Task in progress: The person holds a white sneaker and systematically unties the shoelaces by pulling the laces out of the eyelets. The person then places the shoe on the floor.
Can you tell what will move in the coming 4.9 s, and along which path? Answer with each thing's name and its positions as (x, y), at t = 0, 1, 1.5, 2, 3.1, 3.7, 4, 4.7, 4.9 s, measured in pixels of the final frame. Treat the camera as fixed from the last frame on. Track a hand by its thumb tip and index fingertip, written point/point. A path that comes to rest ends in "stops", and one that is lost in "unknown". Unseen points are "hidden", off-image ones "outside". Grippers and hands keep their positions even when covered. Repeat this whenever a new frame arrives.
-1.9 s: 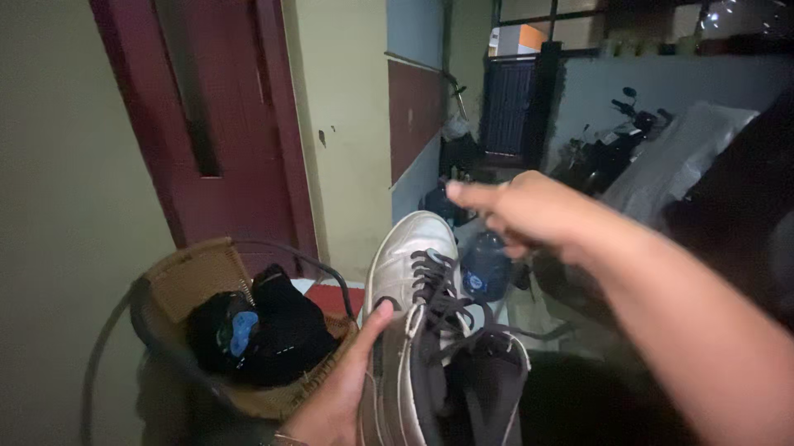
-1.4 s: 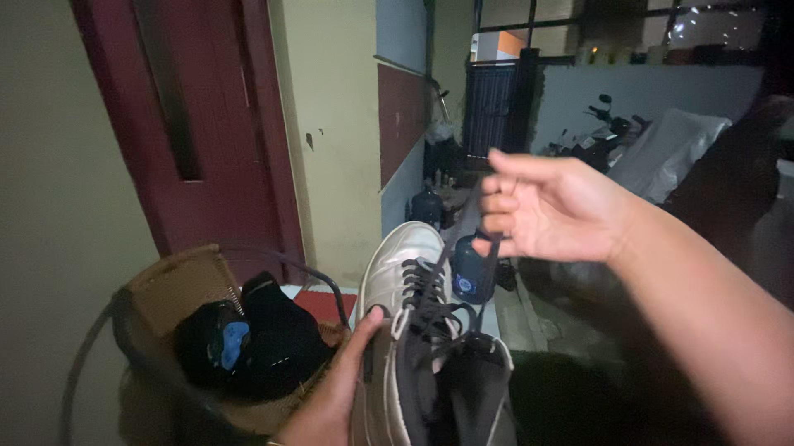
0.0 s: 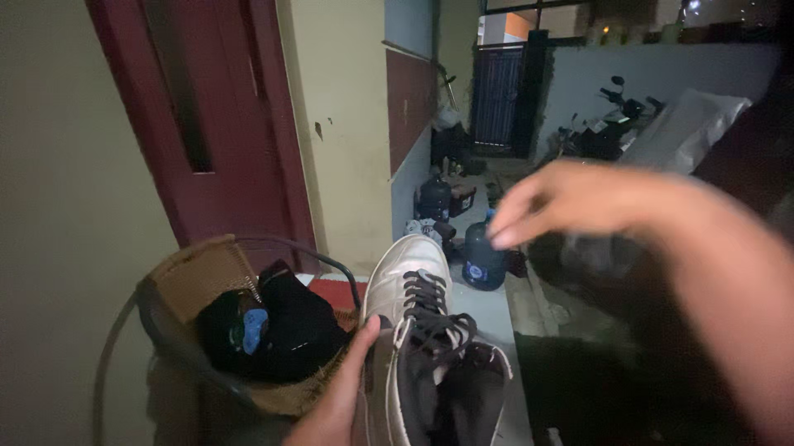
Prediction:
white and black sneaker: (428, 344) (474, 317) (473, 275) (457, 251) (446, 272) (434, 294) (416, 293) (424, 244) (423, 238)
black shoelace: (431, 312) (486, 253) (467, 244) (470, 230) (469, 258) (471, 260) (443, 260) (435, 230) (433, 220)
left hand: (366, 328)/(406, 345) (481, 269)/(449, 259) (429, 272)/(433, 218) (407, 273)/(417, 220) (392, 307)/(402, 253) (380, 319)/(397, 272) (371, 312)/(369, 271) (394, 291)/(384, 253) (399, 283)/(380, 260)
right hand: (502, 248)/(499, 236) (463, 267)/(470, 256) (457, 242)/(469, 221) (484, 192)/(489, 199) (501, 138)/(475, 182) (626, 3)/(612, 37) (534, 226)/(486, 253) (446, 252)/(453, 237) (452, 250)/(453, 230)

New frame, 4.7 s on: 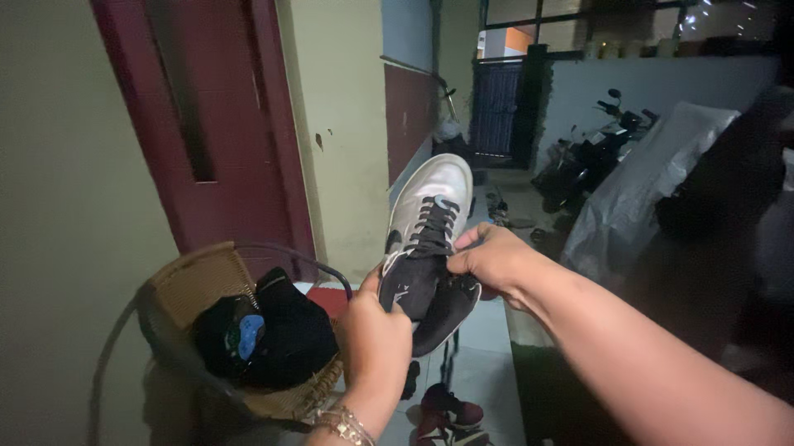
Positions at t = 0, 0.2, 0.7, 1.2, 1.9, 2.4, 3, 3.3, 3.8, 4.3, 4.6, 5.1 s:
white and black sneaker: (427, 254) (426, 249) (420, 246) (427, 248) (430, 282) (410, 290) (412, 302) (410, 301) (405, 295) (430, 271) (434, 279) (452, 293)
black shoelace: (438, 240) (436, 230) (429, 227) (435, 243) (447, 256) (432, 252) (432, 250) (431, 253) (411, 265) (427, 237) (430, 251) (445, 234)
left hand: (397, 302)/(387, 263) (402, 294)/(383, 271) (395, 299)/(383, 247) (404, 306)/(391, 245) (380, 316)/(389, 272) (365, 329)/(375, 286) (369, 335)/(375, 297) (366, 337)/(375, 298) (363, 326)/(370, 286) (392, 316)/(400, 264) (393, 317)/(400, 268) (408, 324)/(418, 273)
right hand: (449, 262)/(456, 247) (455, 260)/(455, 240) (452, 258)/(457, 249) (444, 255)/(453, 242) (455, 235)/(474, 252) (461, 195)/(477, 239) (495, 122)/(542, 163) (509, 121)/(545, 163) (490, 250)/(521, 259) (436, 237)/(443, 234) (437, 257)/(439, 247) (454, 224)/(458, 213)

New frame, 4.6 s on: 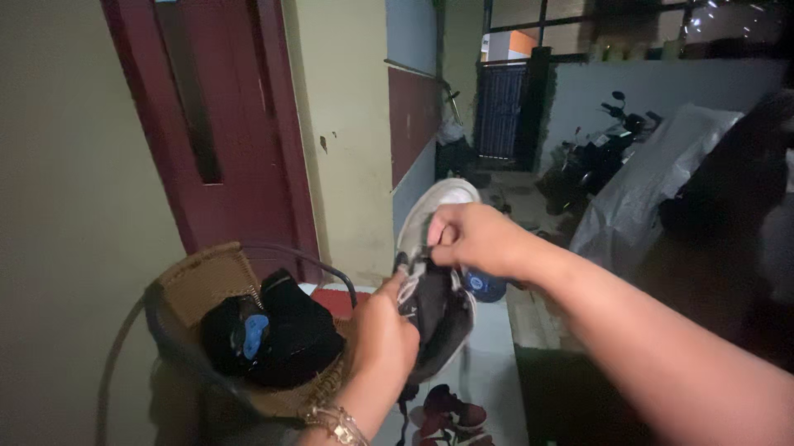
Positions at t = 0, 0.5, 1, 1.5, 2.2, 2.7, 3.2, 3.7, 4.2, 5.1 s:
white and black sneaker: (435, 282) (453, 296) (443, 304) (440, 301) (419, 315) (430, 261) (411, 279) (427, 265) (434, 271) (426, 294)
black shoelace: (431, 254) (446, 237) (448, 250) (440, 257) (439, 290) (433, 234) (428, 229) (431, 237) (438, 236) (448, 255)
left hand: (394, 320)/(401, 271) (409, 328)/(419, 276) (400, 337)/(407, 283) (394, 339)/(404, 285) (376, 354)/(387, 307) (389, 305)/(393, 254) (373, 322)/(375, 273) (387, 310)/(391, 256) (389, 314)/(392, 265) (382, 324)/(398, 285)
right hand: (438, 260)/(440, 251) (456, 227)/(459, 216) (464, 216)/(463, 227) (465, 100)/(463, 128) (588, 52)/(533, 110) (441, 249)/(443, 243) (466, 142)/(494, 183) (445, 251)/(454, 246) (438, 239)/(452, 256) (468, 214)/(487, 241)

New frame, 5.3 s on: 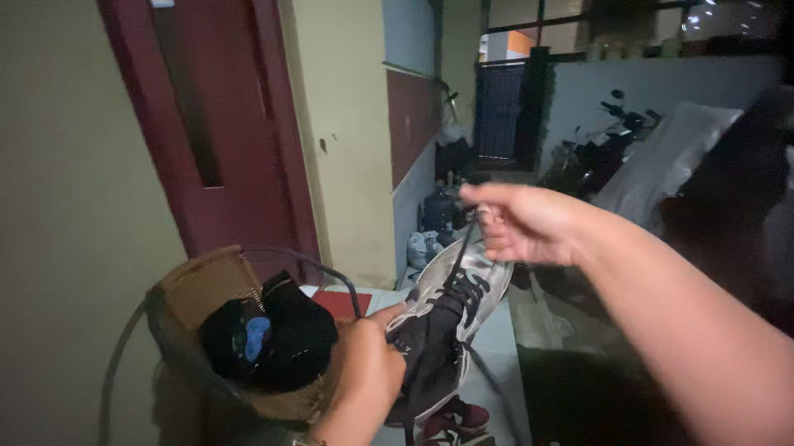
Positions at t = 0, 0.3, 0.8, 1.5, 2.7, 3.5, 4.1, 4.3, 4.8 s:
white and black sneaker: (440, 327) (413, 327) (302, 363) (310, 363) (344, 353) (465, 322) (468, 356) (457, 374) outside
black shoelace: (455, 273) (434, 277) (310, 302) (335, 314) (362, 309) (482, 305) (498, 332) (496, 348) (440, 404)
left hand: (383, 352)/(401, 308) (351, 368)/(368, 323) (259, 415)/(277, 354) (256, 418)/(271, 362) (290, 400)/(304, 344) (411, 332)/(441, 299) (412, 358)/(451, 322) (406, 367)/(447, 343) outside/(461, 431)
right hand: (467, 203)/(499, 229) (444, 219)/(477, 239) (350, 215)/(343, 236) (389, 226)/(390, 237) (527, 172)/(523, 168) (486, 304)/(488, 300) (496, 348)/(508, 353) (487, 362)/(500, 377) (472, 333)/(461, 373)

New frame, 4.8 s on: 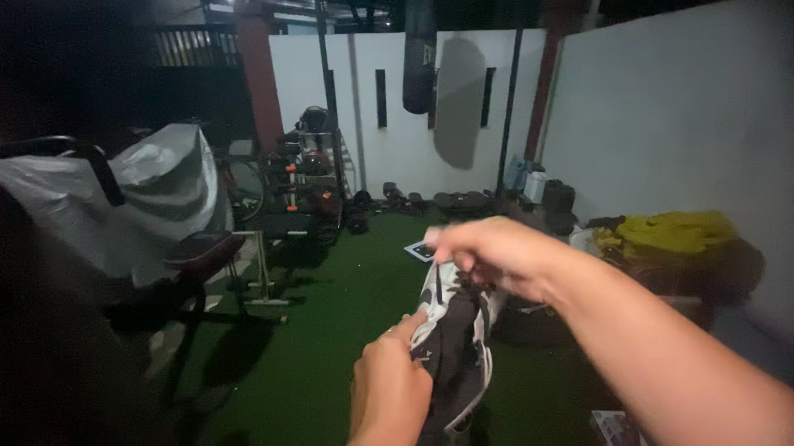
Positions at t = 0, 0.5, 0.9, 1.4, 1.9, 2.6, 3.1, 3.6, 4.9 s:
white and black sneaker: (454, 341) (497, 332) (503, 330) (487, 348) (473, 355) (461, 323) (473, 322) (494, 310) (550, 329)
black shoelace: (449, 280) (504, 279) (523, 285) (519, 303) (514, 323) (464, 286) (476, 278) (504, 276) (571, 286)
left hand: (411, 364)/(420, 311) (444, 366)/(453, 313) (449, 371)/(458, 319) (437, 385)/(444, 334) (416, 387)/(430, 337) (418, 356)/(425, 307) (432, 357)/(436, 306) (451, 344)/(451, 304) (503, 356)/(506, 313)
right hand: (431, 230)/(446, 252) (502, 200)/(495, 229) (561, 146)/(537, 178) (599, 91)/(587, 127) (656, 45)/(615, 73) (479, 294)/(476, 292) (479, 281)/(490, 293) (519, 243)/(534, 257) (614, 235)/(640, 256)

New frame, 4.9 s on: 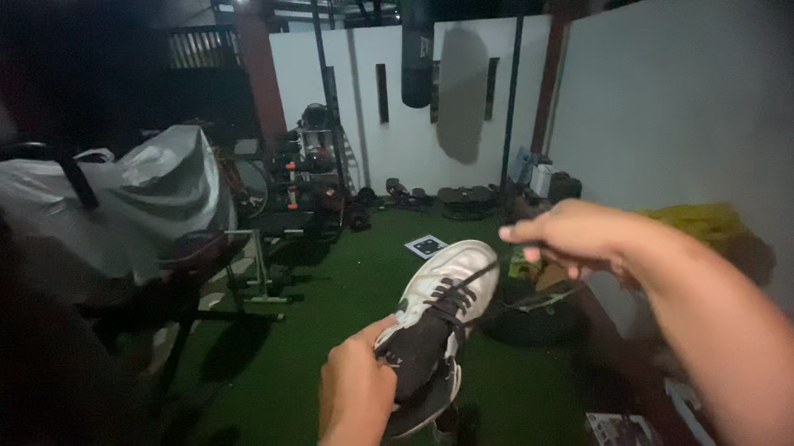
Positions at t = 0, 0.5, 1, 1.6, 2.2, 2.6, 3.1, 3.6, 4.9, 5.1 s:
white and black sneaker: (432, 337) (434, 347) (420, 353) (399, 351) (372, 330) (376, 315) (372, 316) (360, 311) (374, 325) (369, 309)
black shoelace: (459, 290) (456, 293) (440, 302) (429, 309) (393, 289) (399, 280) (407, 273) (377, 270) (389, 264) (400, 252)
left hand: (374, 367)/(391, 320) (372, 374)/(390, 328) (357, 386)/(376, 335) (334, 388)/(361, 336) (314, 370)/(332, 324) (318, 350)/(337, 308) (314, 351)/(334, 305) (311, 341)/(327, 296) (325, 351)/(348, 299) (312, 343)/(338, 293)
right hand: (502, 235)/(529, 257) (515, 185)/(535, 210) (512, 174)/(520, 208) (561, 147)/(563, 149) (486, 249)/(481, 236) (417, 307)/(424, 292) (447, 264)/(452, 255) (393, 269)/(399, 260) (403, 229)/(401, 220) (413, 209)/(413, 211)

